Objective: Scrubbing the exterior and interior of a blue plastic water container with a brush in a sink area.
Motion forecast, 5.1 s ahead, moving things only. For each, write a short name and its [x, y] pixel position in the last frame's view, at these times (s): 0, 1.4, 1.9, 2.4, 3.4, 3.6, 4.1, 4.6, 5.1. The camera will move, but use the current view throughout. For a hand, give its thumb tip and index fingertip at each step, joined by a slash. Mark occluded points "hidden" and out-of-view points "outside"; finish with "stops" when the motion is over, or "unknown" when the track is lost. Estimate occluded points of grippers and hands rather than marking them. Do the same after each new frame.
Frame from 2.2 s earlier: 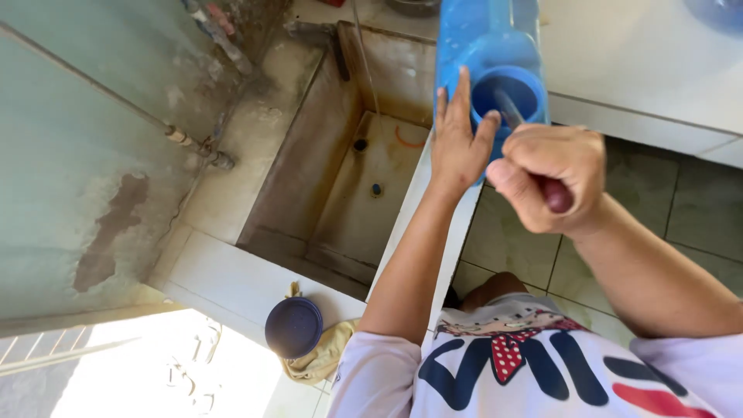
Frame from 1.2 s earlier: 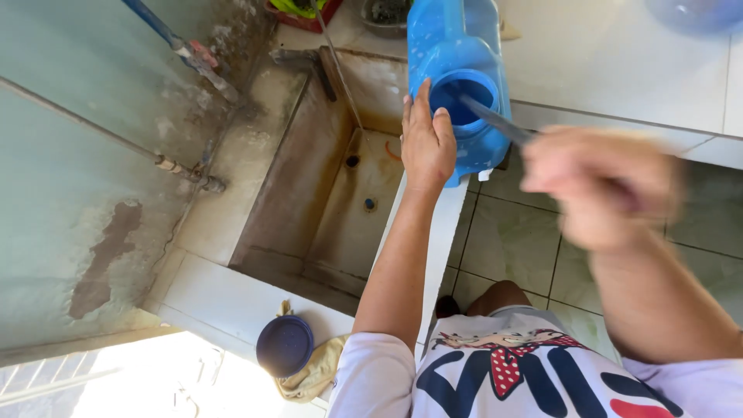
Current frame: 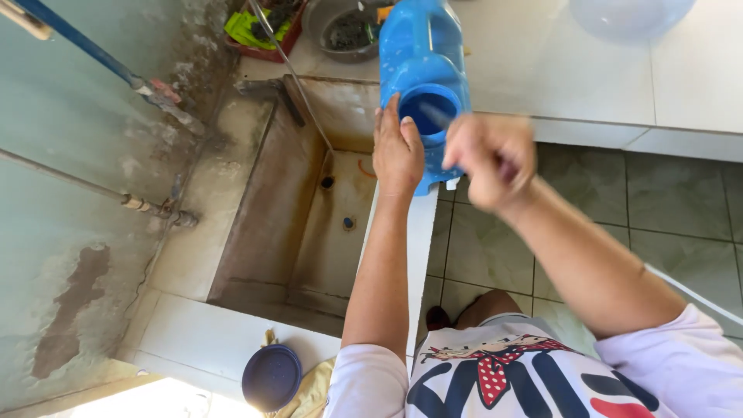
blue plastic water container: [425, 84] [430, 89] [431, 89] [430, 88] [435, 57] [428, 56] [416, 63] [414, 63] [425, 69]
long metal brush with maroon handle: [453, 128] [464, 139] [532, 109] [527, 113] [484, 109] [577, 132] [525, 117] [484, 123] [493, 70]
left hand: [405, 119]/[394, 94] [409, 116]/[399, 92] [414, 115]/[402, 92] [412, 115]/[401, 90] [453, 104]/[438, 96] [466, 103]/[451, 104] [475, 119]/[459, 105] [454, 117]/[437, 114] [459, 121]/[440, 116]
right hand: [465, 134]/[461, 166] [524, 118]/[520, 150] [658, 94]/[609, 130] [671, 38]/[611, 110] [499, 105]/[479, 119] [705, 134]/[598, 98] [593, 51]/[550, 112] [492, 150]/[516, 179] [541, 9]/[531, 45]

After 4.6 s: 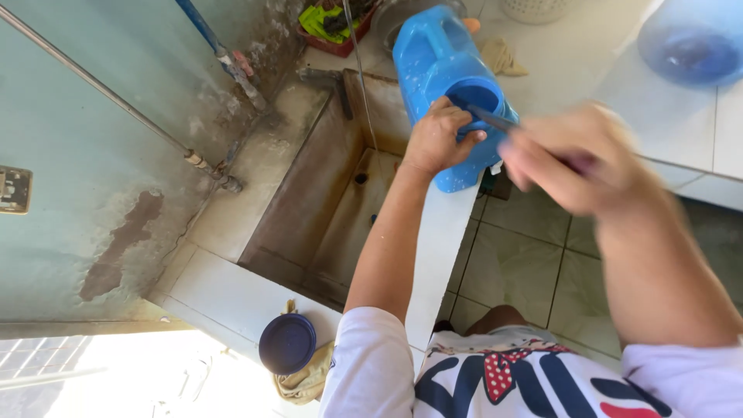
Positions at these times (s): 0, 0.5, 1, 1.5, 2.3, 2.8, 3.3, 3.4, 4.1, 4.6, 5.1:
blue plastic water container: [450, 81] [459, 87] [453, 73] [465, 72] [466, 80] [465, 69] [469, 51] [462, 50] [470, 39] outside [497, 3]
long metal brush with maroon handle: [509, 128] [522, 86] [480, 115] [515, 111] [509, 123] [536, 123] [560, 105] [511, 73] [560, 87] [644, 8] [612, 19]
left hand: [481, 134]/[465, 129] [485, 138]/[468, 131] [481, 128]/[470, 118] [495, 130]/[483, 122] [496, 124]/[476, 119] [498, 123]/[478, 114] [510, 121]/[486, 100] [510, 117]/[486, 92] [488, 112]/[471, 79] [507, 69]/[489, 26] [512, 68]/[493, 49]
right hand: [513, 152]/[532, 182] [568, 37]/[558, 69] [465, 116]/[471, 143] [536, 106]/[525, 143] [535, 114]/[524, 149] [591, 113]/[562, 151] [614, 67]/[581, 128] [531, 58]/[521, 102] [577, 97]/[553, 126] outside/[595, 16] [599, 13]/[587, 51]

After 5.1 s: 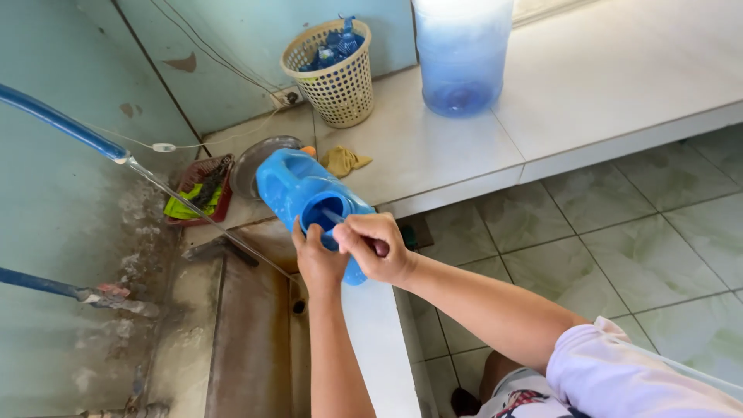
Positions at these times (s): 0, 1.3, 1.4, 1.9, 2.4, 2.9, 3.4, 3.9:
blue plastic water container: [310, 200] [328, 198] [330, 199] [324, 197] [320, 206] [326, 216] [333, 228] [332, 223]
long metal brush with maroon handle: [346, 225] [337, 253] [344, 269] [380, 273] [360, 253] [332, 267] [331, 290] [325, 305]
left hand: [348, 231]/[327, 225] [353, 235]/[338, 234] [362, 240]/[338, 236] [358, 240]/[335, 230] [360, 246]/[334, 241] [363, 255]/[337, 248] [365, 265]/[338, 250] [361, 263]/[339, 253]
right hand: [332, 230]/[347, 246] [312, 293]/[343, 298] [312, 325]/[361, 326] [326, 263]/[347, 284] [329, 252]/[340, 269] [331, 278]/[344, 288] [330, 310]/[346, 323] [318, 343]/[346, 354]

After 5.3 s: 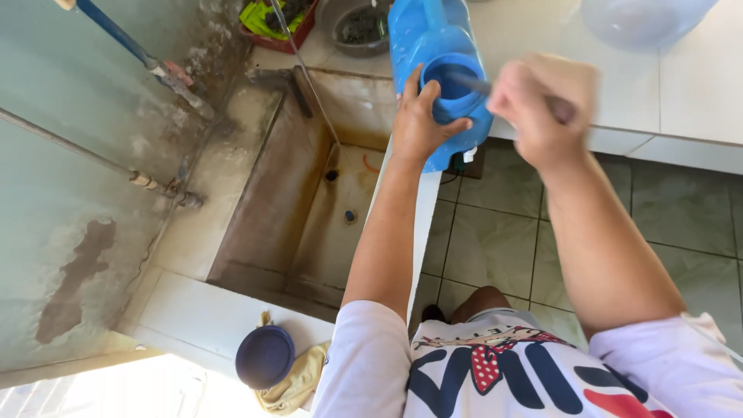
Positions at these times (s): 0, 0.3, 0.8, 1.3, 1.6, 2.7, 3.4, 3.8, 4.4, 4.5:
blue plastic water container: [438, 65] [442, 59] [451, 55] [458, 27] [465, 21] outside outside outside outside outside
long metal brush with maroon handle: [488, 89] [513, 112] [501, 84] [519, 76] [556, 69] outside outside outside outside outside
left hand: [466, 128]/[436, 93] [473, 126]/[444, 91] [478, 127]/[451, 88] [479, 104]/[457, 73] [497, 99]/[484, 74] outside outside outside outside outside
right hand: [512, 73]/[500, 115] [528, 99]/[513, 135] [526, 59]/[514, 101] [505, 91]/[502, 115] [555, 83]/[539, 111] outside outside outside outside outside

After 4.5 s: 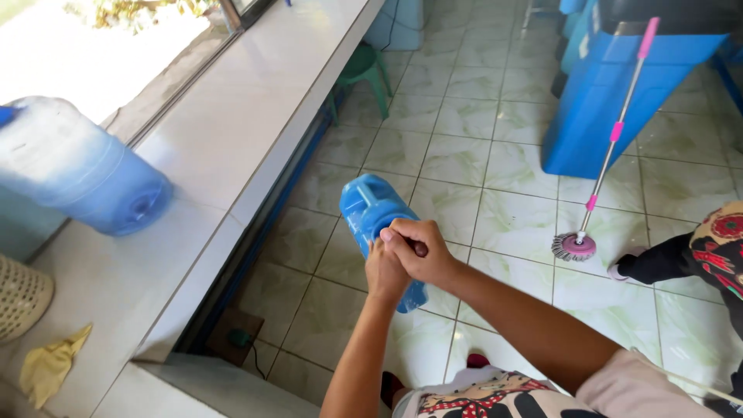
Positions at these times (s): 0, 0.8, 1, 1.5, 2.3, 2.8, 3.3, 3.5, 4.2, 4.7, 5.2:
blue plastic water container: [377, 216] outside outside outside outside outside outside outside outside outside outside
long metal brush with maroon handle: [416, 246] outside outside outside outside outside outside outside outside outside outside
left hand: [412, 253]/[406, 244] outside outside outside outside outside outside outside outside outside outside
right hand: [385, 242]/[402, 251] outside outside outside outside outside outside outside outside outside outside

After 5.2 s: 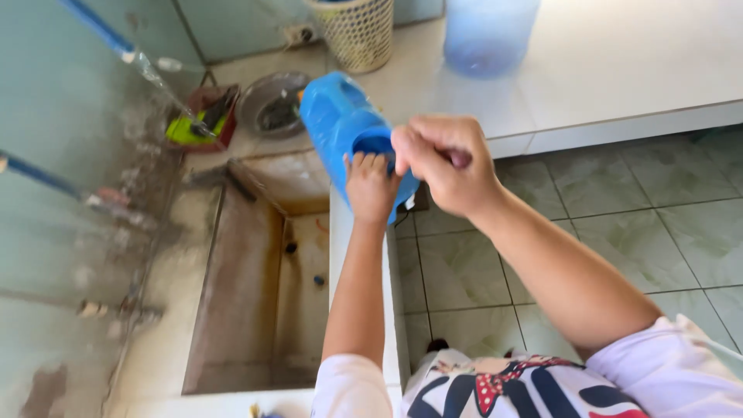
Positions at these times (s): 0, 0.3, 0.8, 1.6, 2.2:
blue plastic water container: [353, 130] [350, 141] [347, 147] [347, 139] [362, 129]
long metal brush with maroon handle: [447, 154] [395, 170] [379, 170] [514, 136] [567, 150]
left hand: [397, 162]/[386, 165] [401, 172]/[386, 174] [400, 173]/[384, 176] [400, 167]/[378, 174] [411, 137]/[392, 137]
right hand: [401, 142]/[411, 172] [396, 161]/[401, 185] [393, 161]/[399, 187] [680, 90]/[692, 87] [681, 184]/[710, 176]

